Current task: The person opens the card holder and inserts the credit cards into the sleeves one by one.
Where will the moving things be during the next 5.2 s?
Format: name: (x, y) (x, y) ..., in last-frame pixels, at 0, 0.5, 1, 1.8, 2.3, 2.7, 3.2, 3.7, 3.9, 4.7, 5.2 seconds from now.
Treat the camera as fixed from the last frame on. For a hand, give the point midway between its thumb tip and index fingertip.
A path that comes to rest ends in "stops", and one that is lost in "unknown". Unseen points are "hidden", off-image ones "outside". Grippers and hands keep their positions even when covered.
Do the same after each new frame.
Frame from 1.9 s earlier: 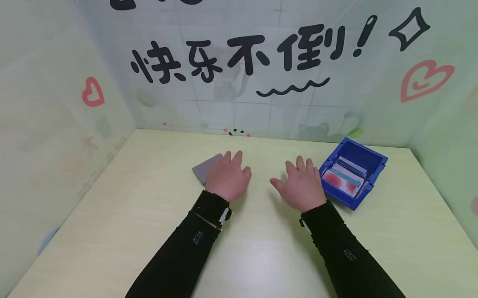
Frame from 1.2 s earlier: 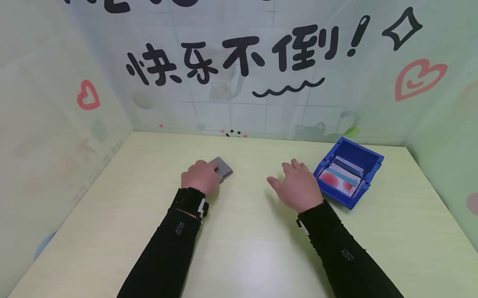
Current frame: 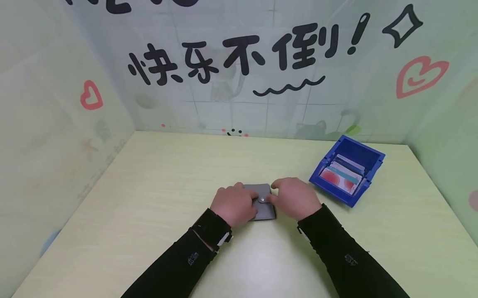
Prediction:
grey card holder: (259, 203) (261, 203) (263, 207) (263, 208) (262, 208) (261, 208) (261, 208) (263, 208) (262, 209) (267, 209) (271, 209)
left hand: (252, 201) (253, 201) (259, 205) (259, 204) (260, 203) (259, 203) (259, 204) (259, 204) (259, 204) (260, 205) (273, 220)
right hand: (266, 193) (265, 201) (265, 205) (266, 205) (262, 203) (262, 203) (262, 203) (266, 202) (266, 203) (279, 202) (279, 204)

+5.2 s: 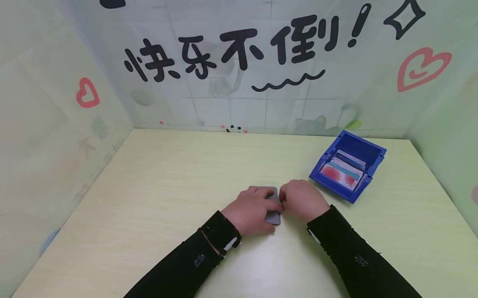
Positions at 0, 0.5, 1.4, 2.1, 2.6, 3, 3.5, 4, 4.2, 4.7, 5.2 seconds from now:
grey card holder: (270, 205) (271, 206) (271, 206) (265, 204) (261, 202) stops
left hand: (273, 217) (270, 215) (262, 202) (250, 191) (244, 184) (240, 187) (241, 197) stops
right hand: (279, 200) (278, 201) (278, 201) (278, 200) (279, 200) (280, 200) (282, 199) (292, 182) (314, 167) (324, 166) (327, 168)

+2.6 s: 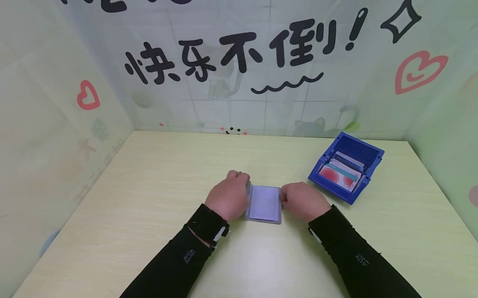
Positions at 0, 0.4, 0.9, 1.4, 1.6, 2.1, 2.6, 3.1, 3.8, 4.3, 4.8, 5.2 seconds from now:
white card with red circles: (337, 179) (337, 179) (337, 179) (337, 179) (337, 179) (337, 179) (337, 179) (326, 172) (325, 170) stops
left hand: (243, 185) (240, 189) (240, 198) stops
right hand: (279, 202) (280, 202) (281, 200) (291, 183) (313, 169) (322, 168) (325, 170) (330, 172) (328, 172) (329, 167) (327, 170) (327, 166)

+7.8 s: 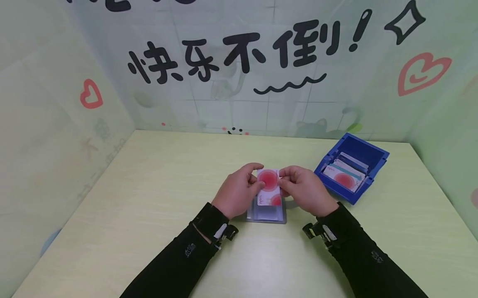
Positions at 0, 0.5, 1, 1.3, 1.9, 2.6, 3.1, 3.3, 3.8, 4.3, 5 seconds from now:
grey card holder: (258, 211) (258, 211) (261, 206) (261, 207) (262, 207) (263, 207) (266, 207) (268, 207) (272, 208) (270, 211) (258, 214)
white card with red circles: (269, 187) (254, 189) (249, 195) (248, 196) (249, 198) (250, 202) (253, 202) (255, 202) (259, 203) (262, 204) (267, 203)
left hand: (260, 175) (247, 175) (243, 179) (243, 181) (244, 184) (244, 187) (247, 187) (248, 188) (250, 189) (253, 190) (255, 191)
right hand: (273, 178) (272, 189) (273, 200) stops

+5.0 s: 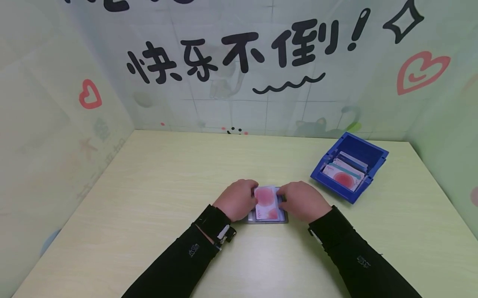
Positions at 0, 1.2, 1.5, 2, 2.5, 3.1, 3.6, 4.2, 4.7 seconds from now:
grey card holder: (258, 214) (261, 213) (261, 213) (261, 207) (260, 205) stops
white card with red circles: (266, 203) (263, 200) (262, 199) (256, 192) (251, 198) stops
left hand: (254, 190) (262, 196) (263, 192) (257, 189) (249, 187) (245, 178) (243, 183) (240, 186) (244, 195)

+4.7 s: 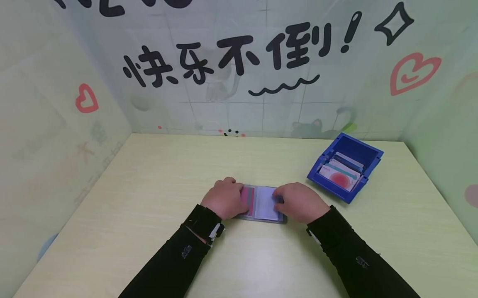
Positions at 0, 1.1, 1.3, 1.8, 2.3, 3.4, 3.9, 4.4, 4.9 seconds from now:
pale card with a red spot: (337, 179) (337, 179) (337, 179) (321, 170) stops
right hand: (270, 202) (318, 162) (322, 164) (323, 167) (327, 171) (330, 175) (329, 172) (325, 170) (326, 166)

